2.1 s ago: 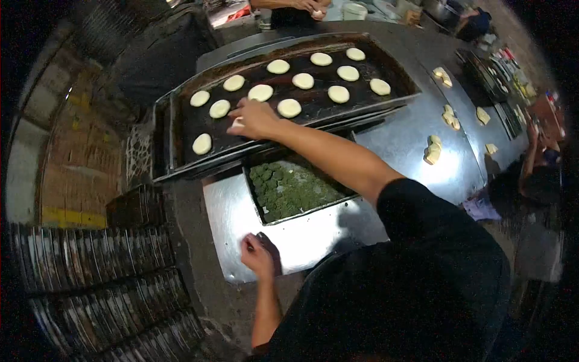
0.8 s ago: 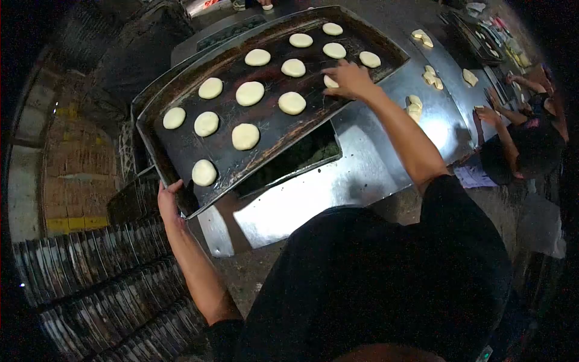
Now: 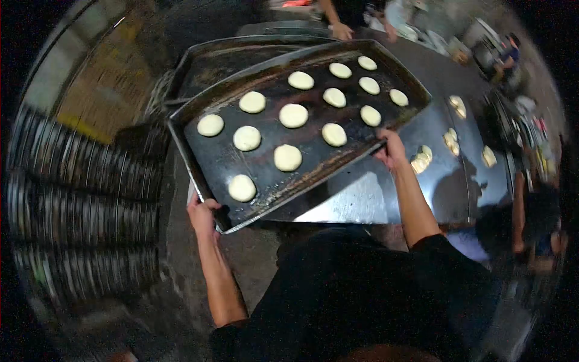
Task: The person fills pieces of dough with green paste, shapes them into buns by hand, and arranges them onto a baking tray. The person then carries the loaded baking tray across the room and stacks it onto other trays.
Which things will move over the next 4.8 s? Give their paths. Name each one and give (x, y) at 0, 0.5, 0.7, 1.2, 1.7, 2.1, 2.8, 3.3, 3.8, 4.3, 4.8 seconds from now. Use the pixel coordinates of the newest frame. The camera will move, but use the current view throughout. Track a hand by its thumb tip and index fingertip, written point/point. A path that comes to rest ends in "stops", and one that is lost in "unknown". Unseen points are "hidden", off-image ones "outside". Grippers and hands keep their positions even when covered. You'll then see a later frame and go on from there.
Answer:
large dark baking tray of buns: (297, 125) (245, 79) (215, 65) (194, 58) (223, 134) (338, 127) (328, 124) (341, 65) (432, 228) outside outside
round white bun: (288, 157) (260, 111) (245, 85) (226, 60) (306, 89) (414, 93) (408, 74) (412, 39) (487, 136) outside outside
round white bun: (370, 115) (303, 30) (275, 11) (208, 15) (184, 45) outside outside outside (450, 99) outside outside
left hand: (215, 204)/(207, 182) (215, 186)/(191, 176) (230, 158)/(191, 159) (267, 70)/(236, 91) (408, 166)/(406, 186) (484, 150)/(483, 159) (472, 139)/(465, 141) (478, 106)/(486, 146) (501, 200)/(496, 196) (431, 343)/(432, 340) outside/(411, 359)
right hand: (379, 134)/(376, 136) (337, 62)/(342, 63) (293, 27)/(293, 30) (217, 28)/(220, 26) (209, 33)/(217, 39) (251, 35)/(253, 31) (243, 32)/(242, 28) (234, 16)/(233, 11) (289, 118)/(291, 112) outside outside

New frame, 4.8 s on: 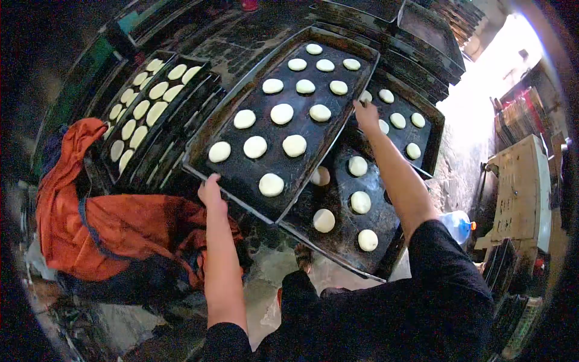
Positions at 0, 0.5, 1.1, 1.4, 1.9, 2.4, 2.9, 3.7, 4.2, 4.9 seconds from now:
large dark baking tray of buns: (286, 116) (273, 116) (273, 116) hidden hidden hidden hidden hidden hidden hidden
round white bun: (294, 146) (311, 191) hidden hidden hidden hidden hidden hidden hidden hidden
round white bun: (338, 88) (371, 149) hidden hidden hidden hidden hidden hidden hidden hidden
left hand: (216, 172)/(214, 174) (301, 345)/(296, 345) outside outside outside outside outside unknown
right hand: (355, 103)/(363, 98) (348, 313)/(345, 308) outside/(332, 361) outside outside outside outside outside unknown

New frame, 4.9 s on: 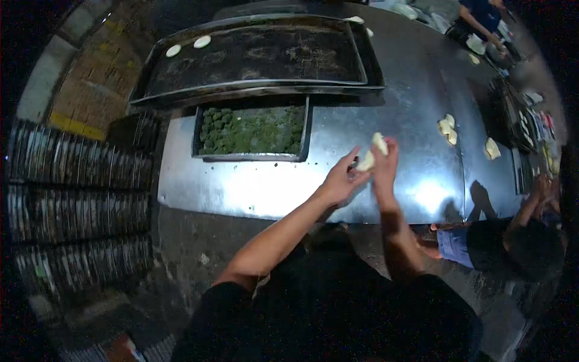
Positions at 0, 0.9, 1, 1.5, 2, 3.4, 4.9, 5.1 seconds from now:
pale dough piece: (365, 162) (388, 115) (334, 129) (207, 181) (254, 123) hidden (339, 102) (319, 74)
pale dough piece: (380, 143) (408, 139) (408, 139) (408, 139) (408, 139) (401, 133) (246, 194) (239, 193)
left hand: (365, 173)/(357, 151) (368, 118)/(368, 124) (294, 93)/(325, 128) (192, 174)/(196, 172) (242, 122)/(249, 114) (396, 136)/(402, 129) (250, 196)/(248, 187) (248, 198)/(246, 188)
right hand: (374, 145)/(381, 140) (390, 93)/(380, 108) (348, 119)/(350, 137) (221, 125)/(220, 113) (254, 128)/(260, 114) (373, 172)/(375, 167) (341, 100)/(344, 87) (320, 62)/(328, 62)

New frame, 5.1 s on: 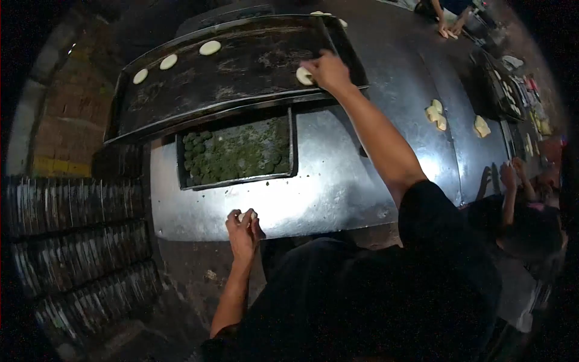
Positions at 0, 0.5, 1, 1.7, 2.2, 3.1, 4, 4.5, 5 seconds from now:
pale dough piece: (306, 76) (248, 86) stops
pale dough piece: (242, 217) (371, 162) (247, 221) (283, 168) (343, 151) hidden (395, 207) (368, 205) (302, 78)
pale dough piece: (370, 149) (370, 149) (370, 149) (370, 149) (370, 149) (367, 156) (258, 208) (246, 218) (249, 222)
left hand: (253, 220)/(249, 210) (345, 122)/(357, 151) (237, 215)/(241, 208) (267, 157)/(272, 144) (325, 145)/(332, 133) (366, 160)/(372, 157) (262, 213)/(257, 199) (246, 221)/(243, 212) (251, 224)/(246, 216)
right hand: (306, 64)/(315, 62) (374, 133)/(359, 150) (272, 158)/(266, 151) (278, 167)/(287, 156) (358, 193)/(358, 182) (375, 171)/(378, 168) (392, 175)/(400, 156) (365, 207)/(365, 187) (245, 81)/(252, 82)

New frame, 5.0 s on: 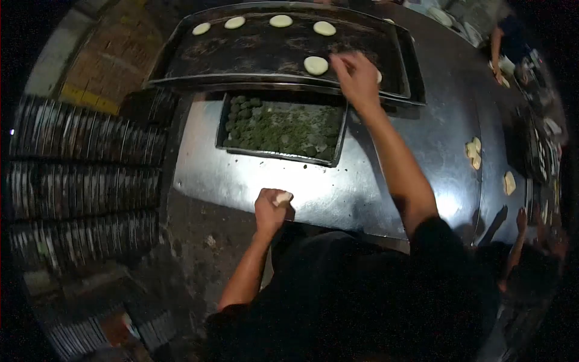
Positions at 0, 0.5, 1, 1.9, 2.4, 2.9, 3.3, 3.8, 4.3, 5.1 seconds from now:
pale dough piece: (283, 198) (399, 174) (246, 194) (337, 123) (410, 118) (424, 146) (390, 198) (390, 200) (268, 37) (265, 64)
left hand: (285, 200)/(282, 191) (363, 115)/(381, 165) (232, 189)/(239, 185) (334, 121)/(329, 106) (420, 127)/(428, 130) (440, 163)/(442, 152) (398, 200)/(392, 203) (287, 202)/(306, 211) (260, 202)/(270, 209) (377, 210)/(377, 218)
right hand: (332, 60)/(335, 64) (416, 188)/(410, 169) (250, 124)/(246, 117) (359, 165)/(373, 152) (426, 153)/(443, 141) (444, 207)/(448, 198) (469, 206)/(483, 189) (391, 201)/(394, 187) (265, 46)/(266, 30) (475, 155)/(482, 156)

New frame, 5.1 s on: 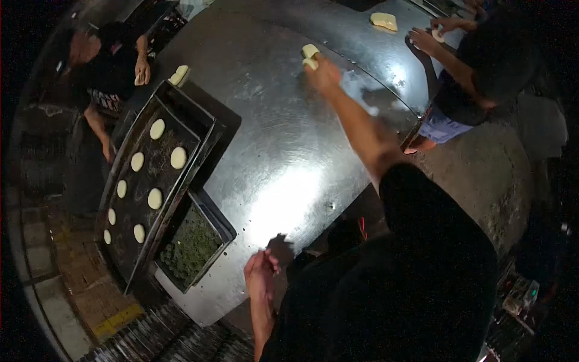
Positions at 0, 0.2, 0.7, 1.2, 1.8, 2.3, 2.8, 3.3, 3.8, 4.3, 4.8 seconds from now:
pale dough piece: (311, 64) (266, 183) (266, 247) (187, 299) (202, 301) (188, 262) (180, 243) (243, 223) hidden hidden hidden
pale dough piece: (317, 70) (317, 70) (317, 70) (317, 70) (317, 70) (317, 70) (317, 70) (317, 70) (318, 68) (301, 108) (246, 215)
left hand: (260, 252)/(269, 252) (259, 197)/(261, 189) (268, 250)/(263, 247) (144, 288)/(177, 290) (193, 305)/(193, 298) (183, 267)/(181, 257) (176, 246)/(176, 225) (237, 219)/(222, 193) (313, 73)/(310, 69) (302, 109)/(295, 97) (250, 212)/(240, 204)
right hand: (303, 68)/(312, 55) (269, 199)/(259, 167) (272, 136)/(274, 134) (175, 291)/(192, 285) (168, 257)/(161, 252) (188, 267)/(188, 253) (207, 274)/(193, 267) (256, 207)/(248, 195) (310, 147)/(311, 141) (319, 161)/(320, 155) (316, 190)/(322, 185)

